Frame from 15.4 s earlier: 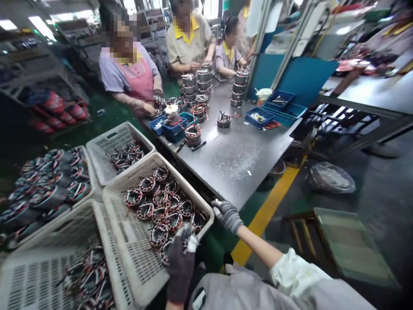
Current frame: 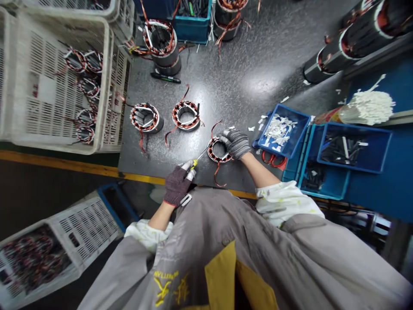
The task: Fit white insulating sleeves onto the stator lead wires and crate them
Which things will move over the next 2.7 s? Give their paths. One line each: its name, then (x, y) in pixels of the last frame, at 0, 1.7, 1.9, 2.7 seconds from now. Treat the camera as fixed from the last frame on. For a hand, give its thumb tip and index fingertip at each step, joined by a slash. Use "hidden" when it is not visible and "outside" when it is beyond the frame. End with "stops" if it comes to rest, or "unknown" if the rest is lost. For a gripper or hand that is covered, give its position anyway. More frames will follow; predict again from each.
yellow-handled screwdriver: (194, 164) (186, 158) (192, 153) (275, 134)
left hand: (192, 172)/(191, 162) (192, 159)/(189, 160) (201, 161)/(197, 153) (167, 127)/(152, 114)

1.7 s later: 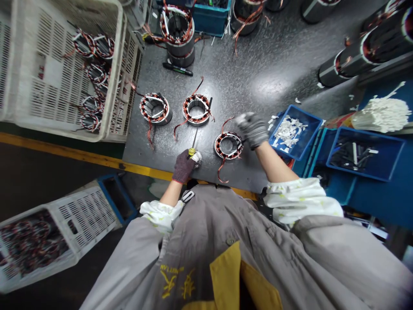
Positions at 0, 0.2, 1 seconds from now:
yellow-handled screwdriver: (192, 152) (199, 147) (286, 134)
left hand: (199, 154)/(196, 155) (208, 155)/(204, 148) (177, 118)/(163, 103)

